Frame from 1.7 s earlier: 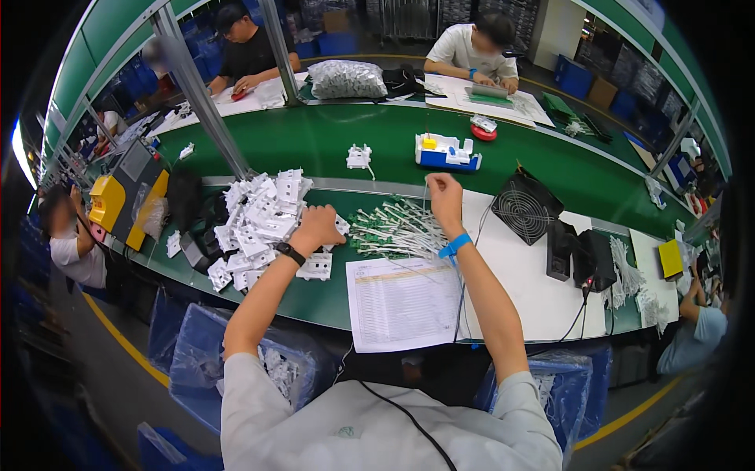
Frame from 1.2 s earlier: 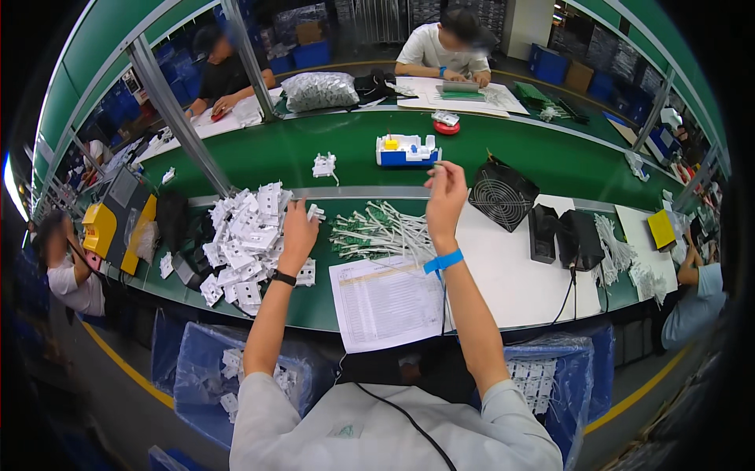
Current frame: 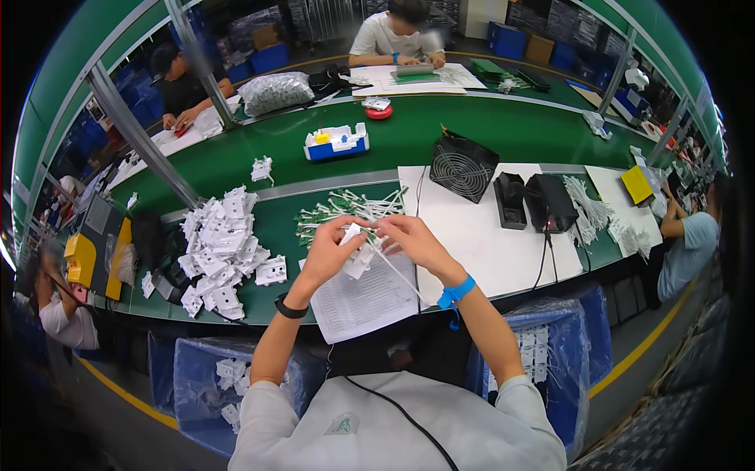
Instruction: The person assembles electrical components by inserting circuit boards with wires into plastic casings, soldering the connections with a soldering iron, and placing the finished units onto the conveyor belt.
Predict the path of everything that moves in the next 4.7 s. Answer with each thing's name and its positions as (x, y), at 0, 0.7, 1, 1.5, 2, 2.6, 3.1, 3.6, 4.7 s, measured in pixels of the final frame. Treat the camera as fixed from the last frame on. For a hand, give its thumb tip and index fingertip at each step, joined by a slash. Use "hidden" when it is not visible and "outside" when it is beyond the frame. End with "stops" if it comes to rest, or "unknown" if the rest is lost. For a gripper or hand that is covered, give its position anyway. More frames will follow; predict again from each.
white plastic casing: (353, 237) (447, 226) (465, 247) (462, 245) (459, 245) (456, 241) (457, 241) (457, 240) (457, 231)
green circuit board with white wire: (370, 231) (456, 224) (470, 247) (467, 245) (466, 242) (464, 240) (465, 239) (465, 239) (465, 231)
black soldering iron: (534, 203) (534, 203) (534, 203) (547, 202) (532, 227) (513, 241) (510, 239) (514, 244) (506, 242)
left hand: (365, 236)/(367, 227) (450, 228)/(445, 210) (468, 247)/(468, 233) (461, 247)/(467, 234) (455, 261)/(462, 246) (450, 253)/(459, 245) (451, 253)/(460, 244) (450, 252)/(461, 243) (449, 243)/(463, 227)
right hand: (379, 224)/(371, 228) (457, 248)/(459, 245) (516, 210)/(524, 212) (539, 191)/(539, 193) (526, 221)/(528, 216) (506, 233)/(504, 234) (502, 233)/(500, 235) (505, 235)/(505, 237) (495, 235)/(497, 236)

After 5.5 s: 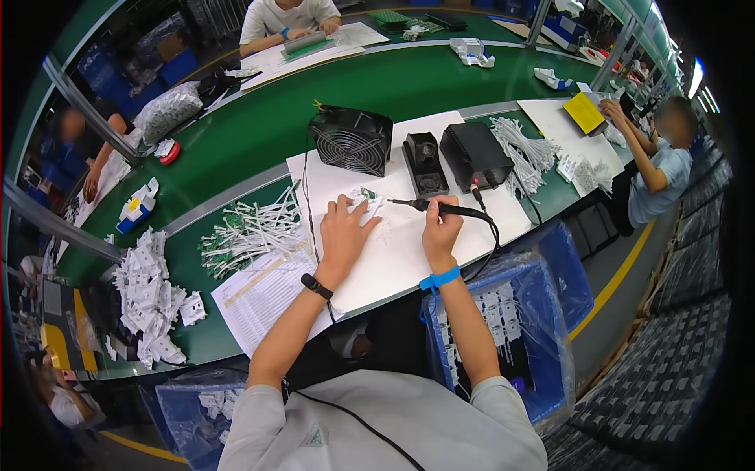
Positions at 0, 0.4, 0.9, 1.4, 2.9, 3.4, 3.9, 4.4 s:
white plastic casing: (365, 205) (357, 216) (348, 215) (348, 214) (344, 217) (343, 215) (340, 218) (253, 223)
green circuit board with white wire: (368, 194) (359, 203) (351, 202) (349, 202) (346, 204) (343, 204) (342, 207) (252, 205)
black soldering iron: (440, 207) (415, 206) (410, 207) (410, 207) (417, 208) (465, 196) (450, 157) (445, 149)
left hand: (375, 221)/(365, 203) (373, 232)/(365, 213) (372, 235)/(364, 215) (372, 236)/(364, 215) (371, 238)/(364, 216) (372, 237)/(365, 216) (374, 237)/(367, 216) (314, 242)/(298, 210)
right hand: (428, 200)/(430, 200) (399, 199)/(404, 199) (395, 200)/(398, 202) (395, 199)/(399, 201) (403, 199)/(408, 202) (452, 182)/(454, 185) (436, 146)/(440, 149) (428, 144)/(433, 143)

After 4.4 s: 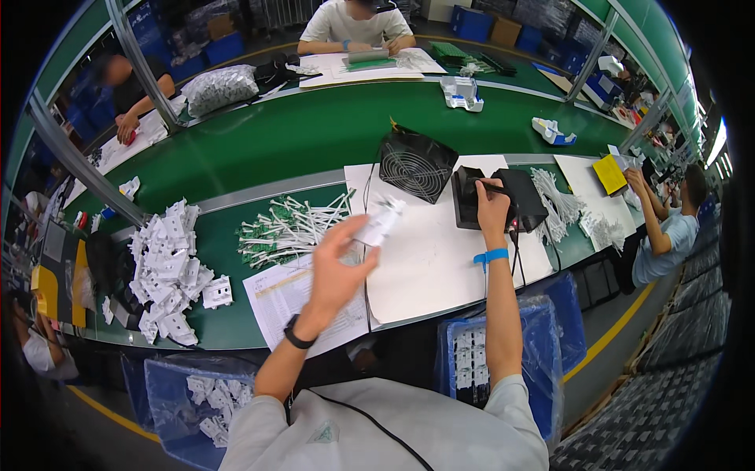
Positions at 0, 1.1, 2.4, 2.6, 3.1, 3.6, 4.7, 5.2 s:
white plastic casing: (381, 223) (164, 187) stops
green circuit board with white wire: (388, 206) (163, 179) stops
white plastic casing: hidden hidden (164, 252) (158, 255) (239, 292) (266, 308) (308, 305) (316, 302)
green circuit board with white wire: hidden hidden (319, 175) (329, 159) (253, 253) (270, 285) (322, 288) (328, 289)
left hand: (375, 250)/(365, 218) (275, 178)/(261, 161) (169, 252)/(163, 241) (160, 253)/(160, 246) (223, 309)/(234, 305) (261, 338)/(275, 335) (323, 317)/(314, 284) (328, 306)/(323, 299)
right hand: (478, 181)/(481, 181) (343, 189)/(348, 188) (311, 187)/(318, 177) (326, 171)/(324, 162) (277, 257)/(254, 248) (292, 290)/(271, 283) (324, 298)/(326, 290) (332, 298)/(333, 293)

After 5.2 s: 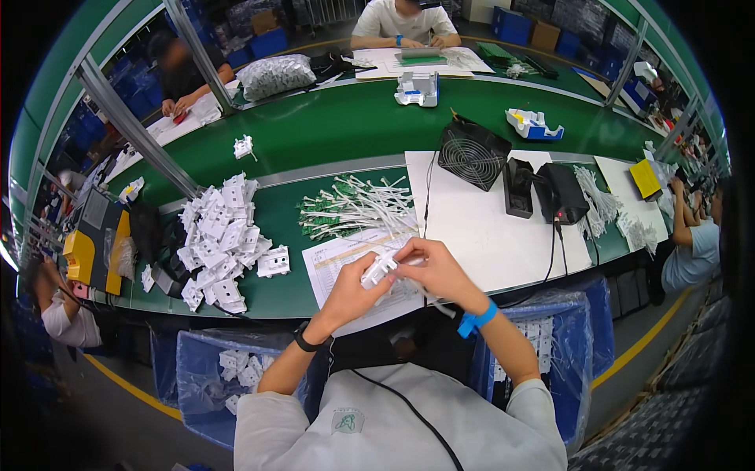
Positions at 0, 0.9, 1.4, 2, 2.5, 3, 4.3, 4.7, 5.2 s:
black soldering iron: (544, 190) (544, 190) (544, 190) (538, 186) (539, 191) (544, 193) (523, 222) stops
white plastic casing: (379, 271) (430, 217) (460, 225) stops
green circuit board with white wire: (392, 259) (444, 213) (467, 220) (470, 222) (466, 219) (468, 220) stops
left hand: (392, 275)/(386, 269) (436, 212)/(430, 219) (464, 220)/(455, 215) (464, 224)/(456, 210) (463, 222)/(459, 207) (464, 224)/(460, 209) (455, 241)/(465, 229) unknown
right hand: (395, 269)/(396, 264) (442, 244)/(438, 234) (487, 221)/(491, 220) (527, 178)/(530, 178) (528, 180)/(529, 180) (532, 180)/(535, 184) (512, 216)/(513, 221) stops

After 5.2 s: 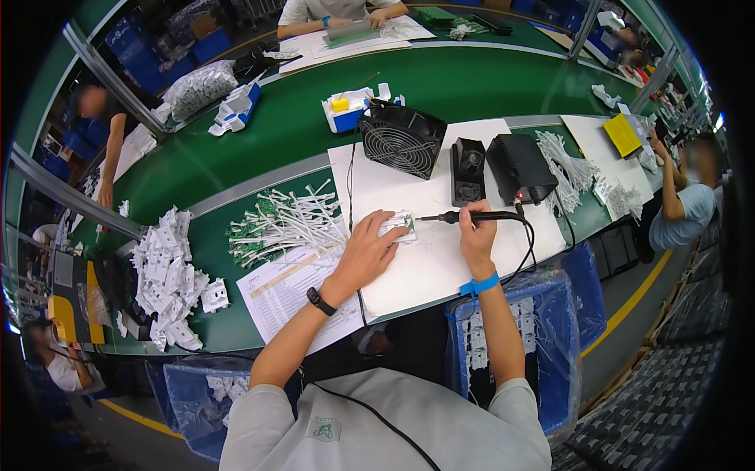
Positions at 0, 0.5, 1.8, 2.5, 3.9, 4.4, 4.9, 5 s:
black soldering iron: (473, 217) (469, 216) (474, 223) (468, 225) (485, 222) (464, 228) stops
white plastic casing: (398, 227) (398, 228) (398, 227) (395, 226) (412, 228) stops
right hand: (457, 209)/(461, 213) (454, 209)/(457, 212) (459, 214)/(462, 220) (450, 219)/(456, 223) (473, 207)/(474, 213) (450, 214)/(454, 220) stops

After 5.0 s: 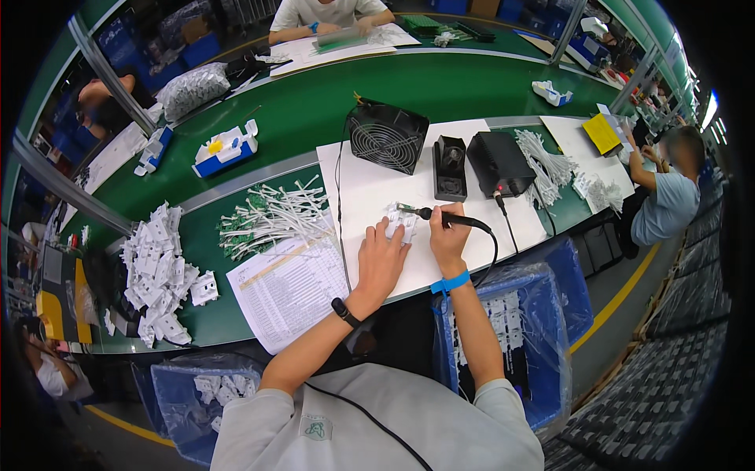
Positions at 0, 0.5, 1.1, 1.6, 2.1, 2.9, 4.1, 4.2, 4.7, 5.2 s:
black soldering iron: (447, 218) (459, 220) (457, 221) (461, 223) (484, 161) (468, 167) stops
white plastic casing: (401, 220) (401, 219) (399, 217) (397, 216) (393, 218) (229, 145) (97, 223) stops
green circuit board with white wire: (405, 207) (405, 207) (403, 206) (402, 205) (397, 207) (230, 136) (91, 221) stops
white plastic casing: hidden hidden hidden hidden hidden hidden (169, 268) (170, 267) (157, 249) (212, 265)
green circuit board with white wire: hidden hidden hidden hidden hidden hidden (305, 129) (301, 125) (228, 203) (212, 270)
right hand: (432, 207)/(436, 213) (450, 208)/(453, 214) (447, 208)/(449, 214) (449, 211)/(452, 216) (473, 150)/(475, 156) (423, 208)/(434, 195) (297, 133)/(303, 128) (295, 128)/(301, 118) (229, 208)/(225, 199) (218, 274)/(209, 266)

